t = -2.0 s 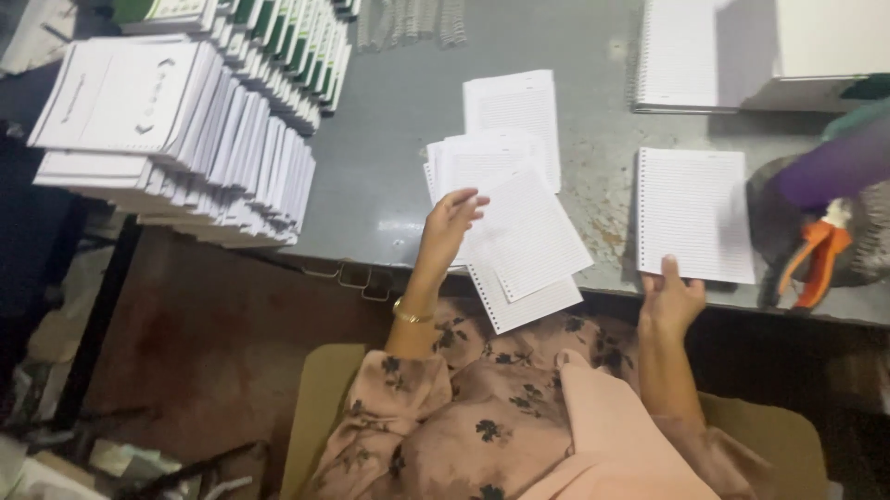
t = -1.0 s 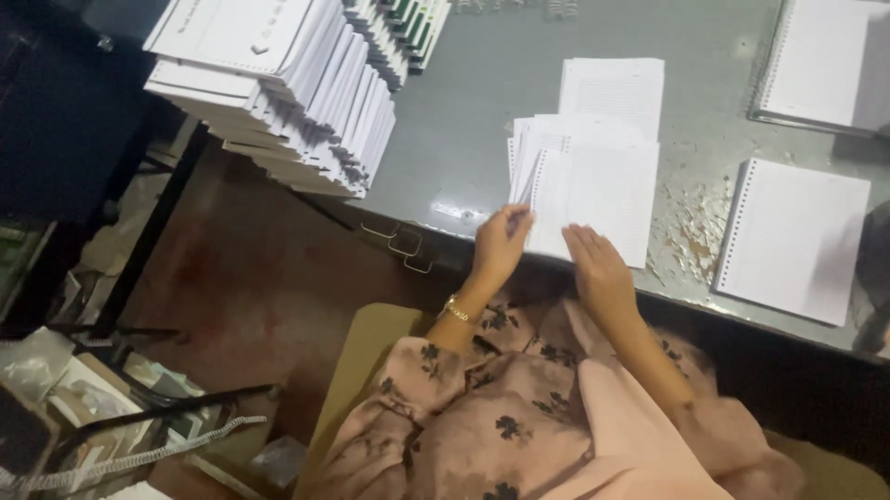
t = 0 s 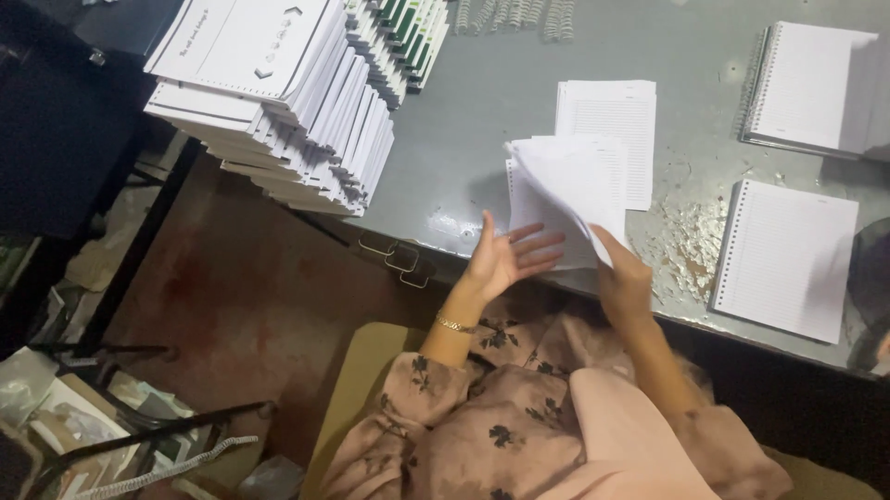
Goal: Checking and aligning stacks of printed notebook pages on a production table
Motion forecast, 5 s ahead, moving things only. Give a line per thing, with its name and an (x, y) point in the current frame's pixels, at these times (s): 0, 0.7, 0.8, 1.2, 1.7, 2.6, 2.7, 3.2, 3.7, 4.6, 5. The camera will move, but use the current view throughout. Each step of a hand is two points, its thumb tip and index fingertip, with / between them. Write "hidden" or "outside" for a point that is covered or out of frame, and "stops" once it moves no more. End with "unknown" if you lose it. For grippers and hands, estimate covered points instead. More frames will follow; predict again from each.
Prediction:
bunch of punched lined sheets: (563, 199) (576, 296) (578, 289) (625, 266) (639, 253) (746, 323) (739, 310) (649, 255) (633, 260) (624, 265) (628, 257)
loose pile of punched lined sheets: (591, 174) (591, 174) (591, 174) (591, 174) (591, 174) (570, 186) (561, 174) (553, 163) stops
left hand: (481, 210)/(541, 225) (523, 285)/(520, 273) (523, 280)/(519, 273) (549, 241)/(547, 238) (558, 255)/(555, 253) (572, 255)/(585, 226) (552, 238)/(567, 212) (578, 242)/(585, 224) (593, 266)/(560, 202) (559, 249)/(563, 239) (563, 258)/(553, 236)
right hand: (595, 251)/(586, 232) (665, 340)/(670, 318) (676, 327)/(638, 316) (671, 292)/(671, 275) (663, 292)/(691, 249) (780, 334)/(797, 329) (759, 326)/(783, 310) (681, 277)/(690, 261) (641, 289)/(712, 232) (668, 292)/(670, 277) (670, 293)/(673, 277)

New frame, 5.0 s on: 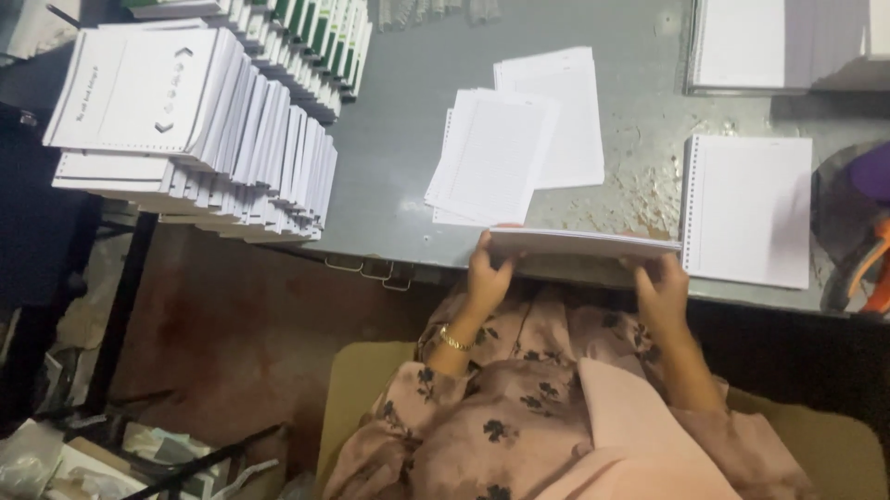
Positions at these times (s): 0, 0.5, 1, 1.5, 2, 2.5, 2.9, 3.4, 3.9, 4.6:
bunch of punched lined sheets: (584, 243) (583, 251) (574, 262) (579, 263) (585, 272) (595, 239) (584, 251) (693, 235) (756, 204) (751, 211)
left hand: (522, 254)/(508, 234) (515, 251)/(515, 242) (526, 275)/(509, 247) (519, 280)/(513, 247) (521, 284)/(515, 248) (519, 247)/(515, 232) (509, 247)/(510, 244) (522, 237)/(537, 232) (524, 244)/(534, 240) (521, 245)/(530, 240)
right hand: (636, 269)/(635, 253) (641, 268)/(641, 258) (620, 291)/(626, 267) (629, 300)/(631, 274) (649, 296)/(645, 272) (667, 265)/(669, 259) (650, 271)/(655, 262) (736, 297)/(742, 275) (743, 268)/(763, 262) (753, 272)/(753, 277)

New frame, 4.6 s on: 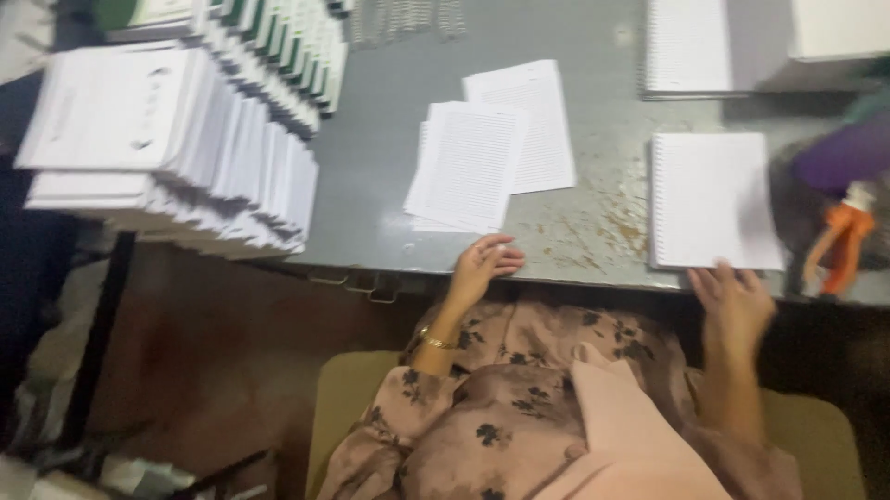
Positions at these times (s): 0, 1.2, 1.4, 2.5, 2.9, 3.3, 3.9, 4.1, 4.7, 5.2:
loose pile of punched lined sheets: (467, 167) (490, 199) (492, 249) (532, 293) (530, 282) (537, 223) (544, 244) (547, 241) (549, 228) (545, 234)
small pile of punched lined sheets: (528, 119) (499, 129) (490, 167) hidden hidden hidden hidden hidden hidden hidden
left hand: (501, 245)/(510, 240) (484, 222)/(439, 198) (429, 266)/(417, 264) (484, 308)/(498, 311) (467, 297)/(455, 277) (482, 243)/(461, 229) (503, 255)/(478, 209) (495, 235)/(486, 220) (497, 235)/(471, 209) (501, 244)/(481, 226)
right hand: (720, 264)/(721, 269) (533, 208)/(559, 166) (541, 252)/(554, 207) (568, 312)/(584, 306) (576, 300)/(590, 293) (586, 231)/(599, 228) (577, 261)/(599, 208) (575, 245)/(588, 222) (592, 233)/(611, 211) (588, 248)/(602, 220)

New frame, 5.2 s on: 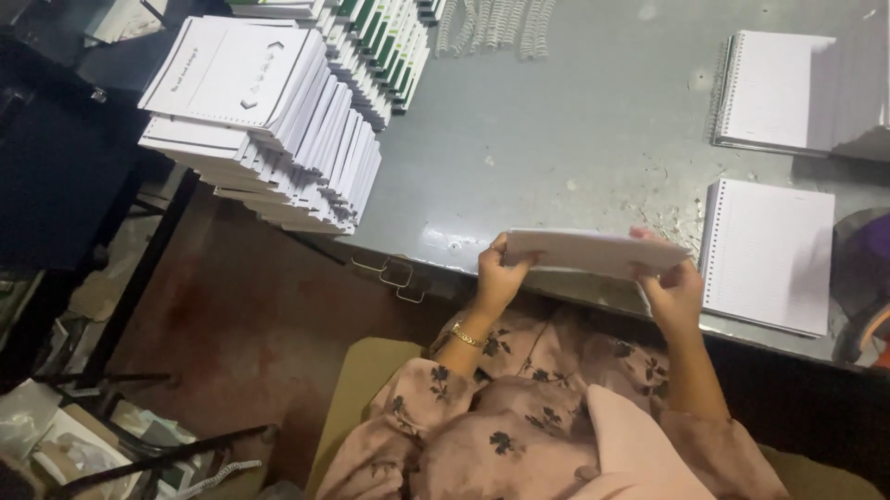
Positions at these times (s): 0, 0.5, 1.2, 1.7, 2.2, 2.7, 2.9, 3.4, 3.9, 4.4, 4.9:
loose pile of punched lined sheets: (595, 251) (589, 261) (586, 268) (589, 266) (585, 262) (585, 262) (584, 264) (727, 258) (780, 260) hidden hidden
thick squared stack of punched pages: hidden hidden hidden hidden hidden hidden hidden hidden hidden (769, 281) (698, 344)
left hand: (547, 256)/(531, 236) (547, 268)/(526, 241) (548, 269)/(527, 233) (546, 265)/(532, 236) (540, 260)/(531, 251) (533, 257)/(528, 249) (534, 257)/(523, 250) (693, 214)/(714, 181) (755, 219)/(777, 186) (744, 243)/(761, 211) (640, 288)/(628, 271)
right hand: (634, 274)/(652, 248) (616, 282)/(661, 236) (624, 288)/(704, 244) (631, 288)/(679, 245) (634, 289)/(641, 262) (638, 289)/(638, 274) (635, 290)/(635, 281) (699, 324)/(689, 325) (756, 311)/(743, 318) (783, 345)/(743, 353) (727, 389)/(732, 369)

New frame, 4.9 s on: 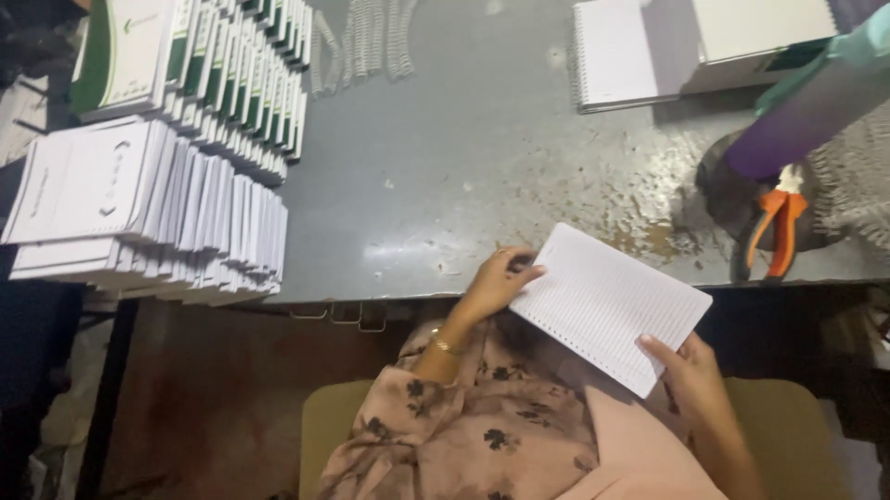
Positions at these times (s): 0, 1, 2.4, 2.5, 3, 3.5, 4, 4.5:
thick squared stack of punched pages: (609, 307) (508, 259) (514, 237) (514, 241) (504, 246) (503, 245) (511, 244) (502, 291)
left hand: (542, 271)/(534, 256) (474, 264)/(447, 234) (467, 263)/(438, 239) (469, 261)/(441, 238) (460, 262)/(425, 227) (452, 264)/(417, 229) (445, 263)/(442, 251) (451, 290)/(444, 262)
right hand: (645, 342)/(648, 320) (528, 271)/(574, 200) (567, 261)/(568, 232) (560, 264)/(564, 232) (544, 264)/(555, 221) (551, 262)/(563, 223) (571, 259)/(574, 243) (547, 316)/(562, 263)

